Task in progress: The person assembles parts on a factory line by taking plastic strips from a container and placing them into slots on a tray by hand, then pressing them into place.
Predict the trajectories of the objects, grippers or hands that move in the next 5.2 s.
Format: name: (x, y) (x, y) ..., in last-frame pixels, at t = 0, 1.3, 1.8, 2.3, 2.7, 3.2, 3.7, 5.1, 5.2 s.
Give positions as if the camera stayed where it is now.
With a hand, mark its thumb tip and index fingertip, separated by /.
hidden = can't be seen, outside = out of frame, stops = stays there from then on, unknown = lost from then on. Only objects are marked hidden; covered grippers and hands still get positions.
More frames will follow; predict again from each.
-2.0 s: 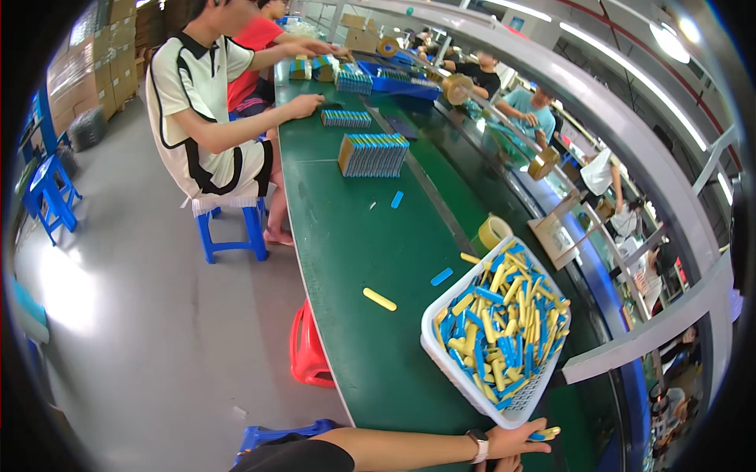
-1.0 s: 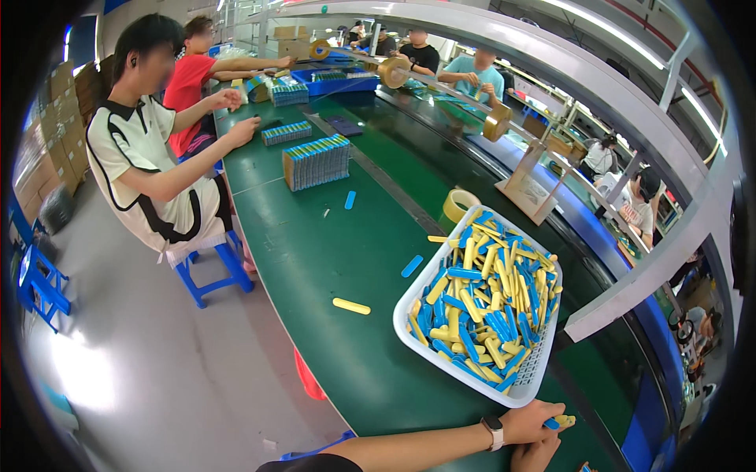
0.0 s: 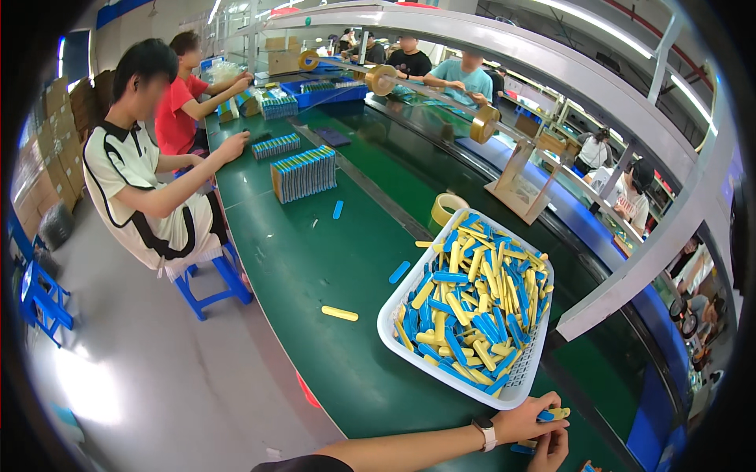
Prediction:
bunch of blue and yellow plastic strips: (553, 414) (550, 417) (545, 417) (521, 409) (542, 415) (545, 420) (544, 421) (503, 388) (540, 407)
left hand: (563, 422)/(551, 410) (556, 423)/(551, 414) (552, 422)/(547, 415) (538, 413)/(531, 410) (551, 422)/(543, 416) (554, 427)/(544, 421) (553, 426)/(542, 420) (518, 395)/(508, 399) (547, 418)/(538, 416)
right hand: (547, 433)/(547, 426) (556, 434)/(552, 428) (551, 435)/(547, 430) (539, 428)/(536, 424) (549, 438)/(544, 436) (559, 439)/(556, 439) (555, 437)/(553, 437) (533, 424)/(535, 422) (565, 437)/(568, 432)

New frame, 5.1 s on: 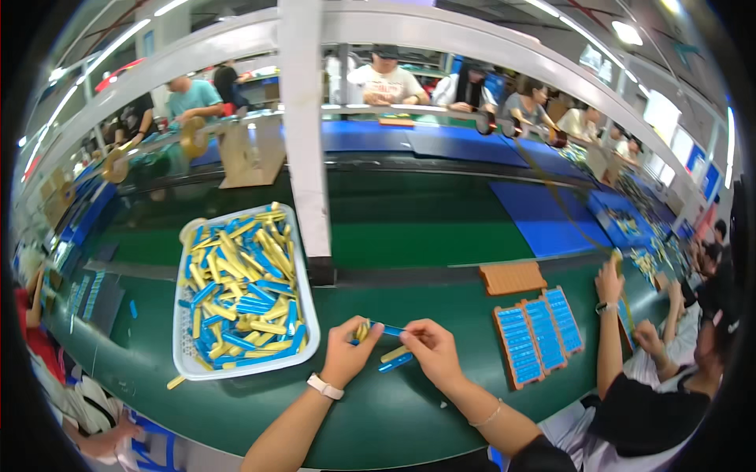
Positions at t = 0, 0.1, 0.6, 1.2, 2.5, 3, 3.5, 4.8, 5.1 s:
bunch of blue and yellow plastic strips: (361, 332) (413, 323) (418, 335) (374, 326) (407, 345) (411, 344) (401, 344) (393, 345) (384, 343)
left hand: (381, 328)/(376, 336) (428, 327)/(422, 330) (430, 338)/(423, 344) (385, 311)/(391, 320) (420, 327)/(430, 333) (431, 344)/(430, 332) (415, 334)/(422, 340) (405, 332)/(404, 334) (393, 327)/(396, 329)
right hand: (421, 340)/(423, 337) (467, 331)/(466, 324) (439, 339)/(444, 332) (430, 373)/(435, 362) (448, 334)/(445, 327) (460, 327)/(457, 324) (421, 351)/(420, 344) (427, 326)/(414, 317) (532, 290)/(528, 276)

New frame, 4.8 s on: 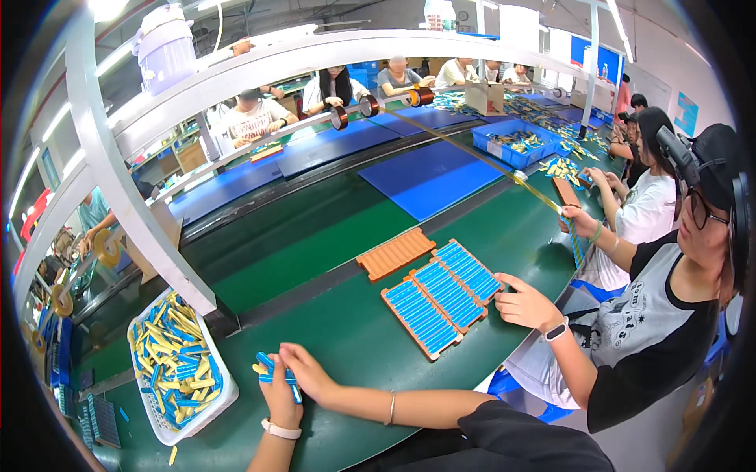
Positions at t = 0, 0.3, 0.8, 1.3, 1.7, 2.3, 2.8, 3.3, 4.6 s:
bunch of blue and yellow plastic strips: (274, 372) (268, 373) (261, 367) (301, 394) (352, 448) (337, 453) (356, 445) (345, 446) (345, 449)
orange slotted tray: (396, 254) (396, 254) (321, 277) (348, 411) (352, 405) stops
blue and yellow plastic strip: hidden hidden hidden (327, 387) (372, 434) (389, 383) (362, 391) stops
blue and yellow plastic strip: hidden hidden hidden hidden hidden (340, 448) (370, 410) (373, 394) (348, 395)
blue and yellow plastic strip: hidden hidden hidden hidden hidden hidden hidden (361, 453) (388, 404)
left hand: (275, 357)/(279, 358) (267, 357)/(271, 357) (265, 356)/(272, 355) (328, 395)/(320, 400) (365, 443)/(373, 443) (356, 445)/(356, 440) (363, 443)/(371, 429) (348, 443)/(359, 429) (362, 444)/(366, 445)
right hand: (291, 343)/(284, 340) (388, 257)/(379, 247) (356, 293)/(340, 261) (381, 421)/(355, 385) (395, 426)/(388, 417) (411, 410)/(405, 396) (392, 404)/(387, 395) (389, 386)/(383, 370) (378, 424)/(372, 405)

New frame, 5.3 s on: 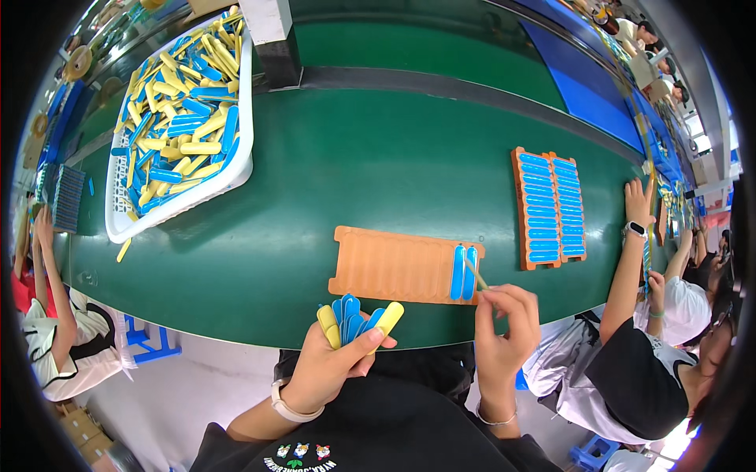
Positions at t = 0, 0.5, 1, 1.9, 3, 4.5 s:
bunch of blue and yellow plastic strips: (351, 323) (354, 323) (352, 322) (372, 331) (345, 335) (320, 325)
blue and yellow plastic strip: (476, 275) (440, 270) stops
blue and yellow plastic strip: (386, 321) (387, 319) (466, 275) (431, 267) stops
blue and yellow plastic strip: hidden hidden (366, 328) (425, 301) (418, 263) (418, 263)
blue and yellow plastic strip: hidden hidden hidden hidden (394, 309) (405, 264)
left hand: (379, 328)/(374, 329) (379, 325)/(380, 333) (370, 326)/(377, 321) (397, 343)/(397, 320) (371, 340)/(366, 324) (344, 324)/(350, 328)
right hand: (476, 301)/(484, 291) (436, 314)/(450, 279) (470, 294)/(476, 288) (429, 296)/(432, 288) (414, 288)/(414, 283) (398, 308)/(403, 282)

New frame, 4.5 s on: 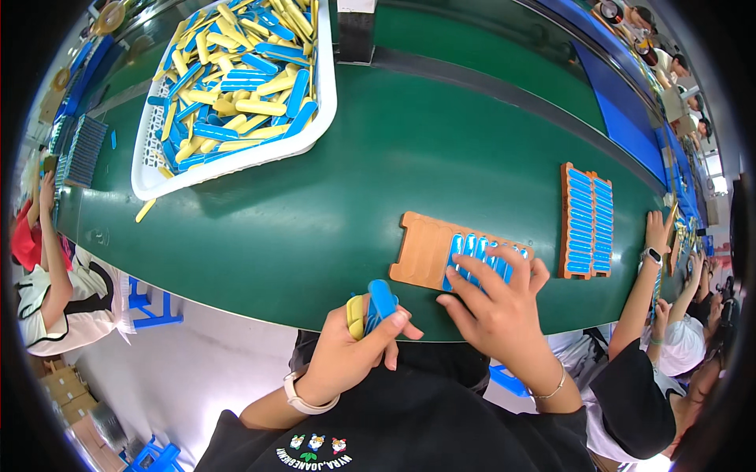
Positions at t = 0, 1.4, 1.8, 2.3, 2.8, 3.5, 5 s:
bunch of blue and yellow plastic strips: (372, 310) (360, 320) (350, 306) (368, 319) (364, 320) (340, 314) (350, 334)
blue and yellow plastic strip: (480, 253) (480, 253) (480, 253) (480, 253) (480, 253) (469, 276) hidden
blue and yellow plastic strip: (468, 251) (468, 251) (468, 251) (468, 251) (468, 251) (457, 273) hidden
blue and yellow plastic strip: (383, 301) (440, 254) (440, 254) (440, 254) (440, 254) (433, 263) hidden
blue and yellow plastic strip: hidden (405, 342) (431, 235) (423, 249) (427, 251) (419, 259) hidden
blue and yellow plastic strip: hidden hidden hidden (396, 314) (401, 319) (404, 256) hidden
left hand: (401, 311)/(401, 315) (392, 333)/(398, 337) (365, 295)/(375, 282) (404, 322)/(390, 325) (401, 323)/(385, 329) (368, 317)/(366, 326) (336, 311)/(356, 344)
right hand: (449, 299)/(458, 274) (424, 363)/(410, 347) (442, 277)/(444, 261) (431, 283)/(430, 256) (403, 331)/(401, 312) (409, 229)/(420, 209) (563, 227)/(583, 197)

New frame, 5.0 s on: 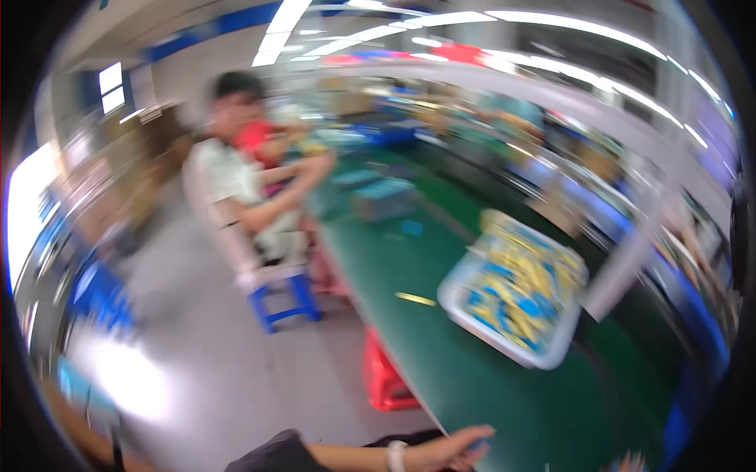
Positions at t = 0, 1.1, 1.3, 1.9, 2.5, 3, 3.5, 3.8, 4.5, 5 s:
bunch of blue and yellow plastic strips: (477, 445) (516, 450) (512, 451) (507, 411) (509, 424) (511, 430) hidden hidden hidden outside
left hand: (485, 429)/(472, 453) (548, 436)/(529, 443) (546, 433)/(528, 445) (534, 388)/(515, 404) (530, 411)/(512, 423) (530, 417)/(515, 428) (534, 411)/(517, 426) (535, 415)/(514, 428) (550, 407)/(525, 434) (562, 441)/(548, 463)
right hand: outside/(618, 456) outside outside outside (624, 457)/(628, 459) (625, 458)/(629, 462) (625, 462)/(641, 463) unknown

